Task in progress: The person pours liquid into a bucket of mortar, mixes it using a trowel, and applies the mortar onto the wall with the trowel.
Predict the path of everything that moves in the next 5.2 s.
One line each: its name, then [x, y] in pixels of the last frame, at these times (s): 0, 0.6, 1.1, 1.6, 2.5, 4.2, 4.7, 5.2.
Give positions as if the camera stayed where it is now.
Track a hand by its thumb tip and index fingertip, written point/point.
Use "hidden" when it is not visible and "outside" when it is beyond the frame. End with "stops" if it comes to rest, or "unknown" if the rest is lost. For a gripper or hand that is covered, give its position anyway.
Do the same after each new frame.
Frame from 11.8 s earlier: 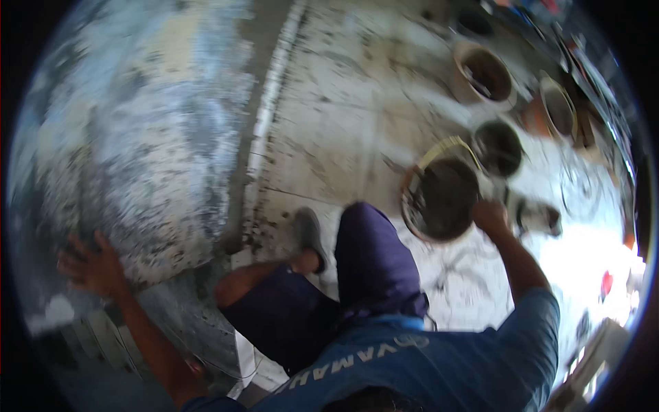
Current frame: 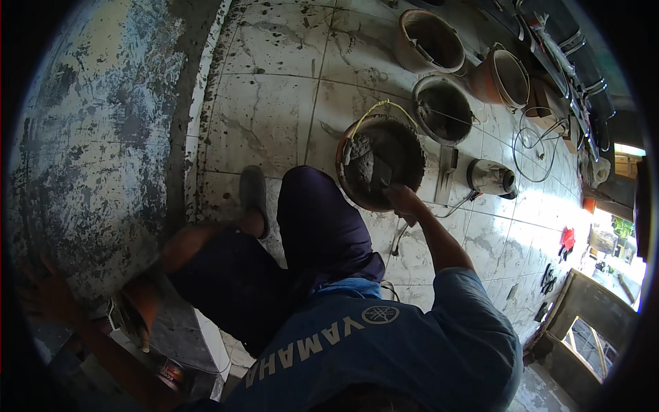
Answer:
pointed metal trowel with wooden handle: [379, 176] [394, 190] [414, 155] [389, 189] [391, 164] [266, 122] [405, 178] [385, 181]
right hand: [387, 195]/[389, 200] [405, 201]/[413, 203] [410, 171]/[418, 174] [397, 205]/[396, 215] [395, 192]/[389, 198] [271, 163]/[278, 158] [409, 194]/[414, 194] [390, 202]/[392, 211]

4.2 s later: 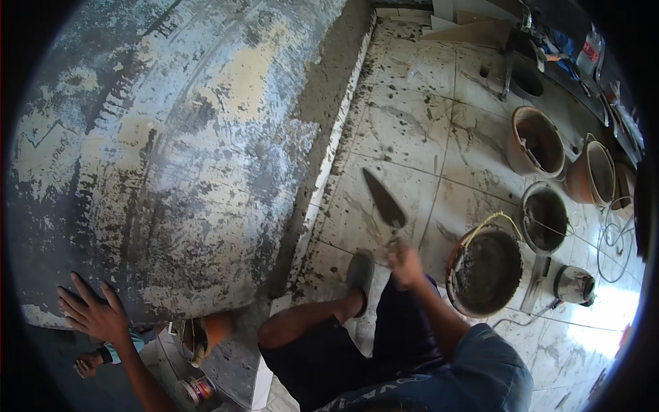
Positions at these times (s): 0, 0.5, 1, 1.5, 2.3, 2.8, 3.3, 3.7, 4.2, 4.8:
pointed metal trowel with wooden handle: [392, 214] [500, 284] [483, 286] [488, 266] [350, 177] [431, 238] [475, 276] [485, 282] [473, 253] [368, 205]
right hand: [390, 255]/[396, 250] [500, 300]/[504, 300] [482, 307]/[482, 314] [485, 296]/[477, 296] [342, 180]/[345, 181] [430, 275]/[438, 268] [477, 299]/[480, 296] [483, 304]/[480, 311] [471, 270]/[462, 270] [358, 202]/[362, 203]

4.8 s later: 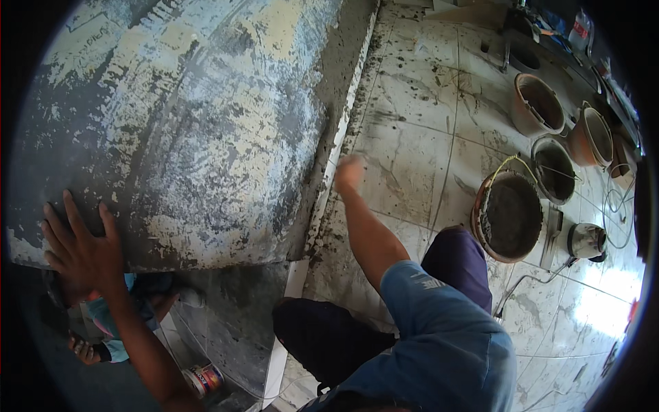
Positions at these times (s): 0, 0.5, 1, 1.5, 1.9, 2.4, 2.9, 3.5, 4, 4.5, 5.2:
pointed metal trowel with wooden handle: [356, 161] [408, 177] [470, 211] [480, 215] [482, 218] [481, 171] [313, 142] [352, 188] [492, 191] [500, 229] [487, 233]
left hand: [93, 206]/[68, 190] [82, 226]/[58, 212] [77, 230]/[54, 217] [75, 239]/[51, 224] [75, 238]/[52, 221] [78, 237]/[49, 223] [86, 224]/[58, 209] [81, 239]/[52, 224] [63, 249]/[45, 286] [61, 253]/[40, 296] [61, 258]/[48, 287]
right hand: [345, 159]/[350, 160] [414, 219]/[422, 214] [472, 232]/[473, 231] [481, 235]/[480, 245] [482, 238]/[480, 246] [482, 191]/[474, 190] [309, 150]/[310, 148] [346, 227]/[355, 222] [495, 229]/[500, 220] [498, 245]/[502, 242] [477, 257]/[482, 258]

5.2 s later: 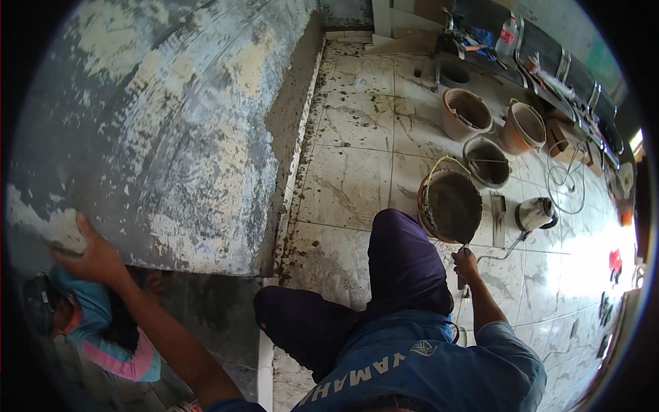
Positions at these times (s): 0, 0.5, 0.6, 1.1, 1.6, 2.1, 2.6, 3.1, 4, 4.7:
pointed metal trowel with wooden handle: [460, 233] [465, 235] [464, 234] [465, 227] [461, 231] [445, 229] [457, 230] [456, 227] [448, 214] [452, 211]
left hand: [80, 213]/[54, 241] [80, 215]/[60, 238] [66, 218]/[50, 231] [59, 209]/[46, 213] [59, 210]/[43, 210] [58, 208]/[41, 211] [56, 216]/[43, 216] [58, 214]/[42, 219] [66, 195]/[37, 206] [66, 189]/[35, 200]
right hand: [453, 254]/[458, 255] [457, 257]/[460, 259] [456, 255]/[460, 257] [460, 245]/[463, 246] [453, 258]/[460, 247] [450, 267]/[455, 252] [469, 248]/[467, 239] [467, 235]/[471, 233] [446, 235]/[454, 229] [465, 224]/[467, 217]

